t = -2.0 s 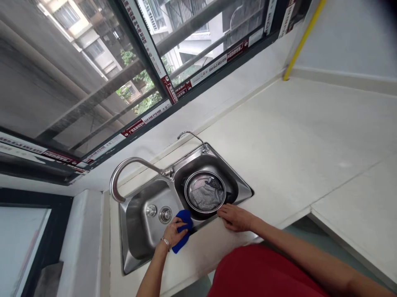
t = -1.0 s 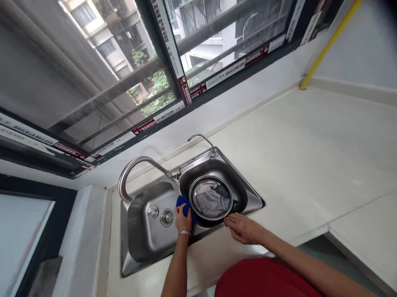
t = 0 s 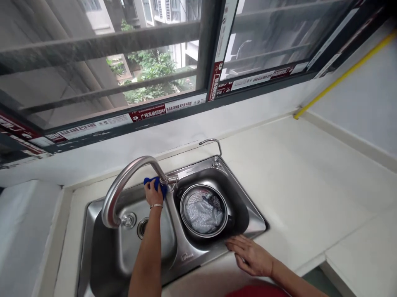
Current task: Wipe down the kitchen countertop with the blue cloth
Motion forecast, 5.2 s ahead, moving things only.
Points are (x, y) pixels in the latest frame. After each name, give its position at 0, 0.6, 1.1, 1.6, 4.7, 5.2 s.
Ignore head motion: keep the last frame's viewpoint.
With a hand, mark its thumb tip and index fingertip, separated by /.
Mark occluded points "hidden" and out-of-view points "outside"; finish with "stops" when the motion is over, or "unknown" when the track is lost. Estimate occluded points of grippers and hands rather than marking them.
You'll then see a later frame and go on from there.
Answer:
blue cloth: (156, 186) (163, 197) (164, 197) (176, 219) outside outside
left hand: (158, 184)/(155, 179) (163, 203)/(165, 191) (168, 206)/(173, 194) (177, 235)/(184, 223) outside unknown
right hand: (239, 257)/(225, 248) (239, 257)/(224, 247) (239, 256)/(224, 248) (237, 255)/(226, 250) (242, 262)/(231, 256) (242, 262)/(231, 255)

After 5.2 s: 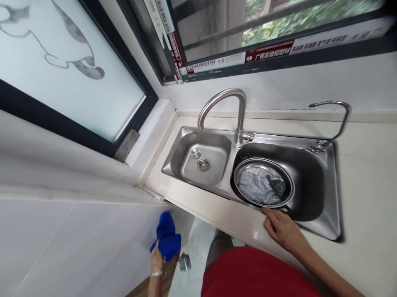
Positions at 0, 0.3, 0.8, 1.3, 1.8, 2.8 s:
blue cloth: (169, 242) (169, 243) (153, 207) (185, 196) (176, 187) (156, 179)

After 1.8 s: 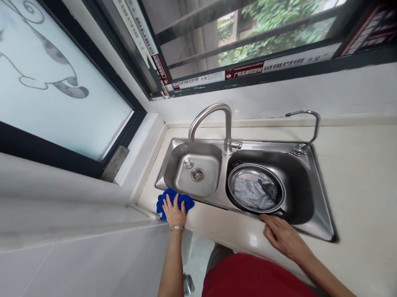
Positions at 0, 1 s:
blue cloth: (174, 203) (152, 196)
left hand: (182, 202)/(176, 195) (157, 190)/(151, 188)

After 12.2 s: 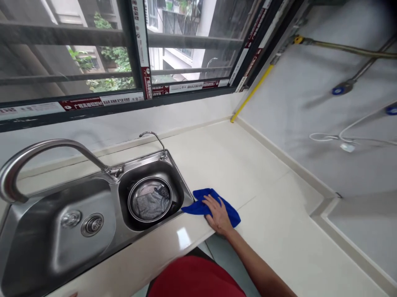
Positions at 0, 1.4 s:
blue cloth: (212, 206) (240, 211)
right hand: (209, 214)/(203, 201) (232, 213)/(234, 200)

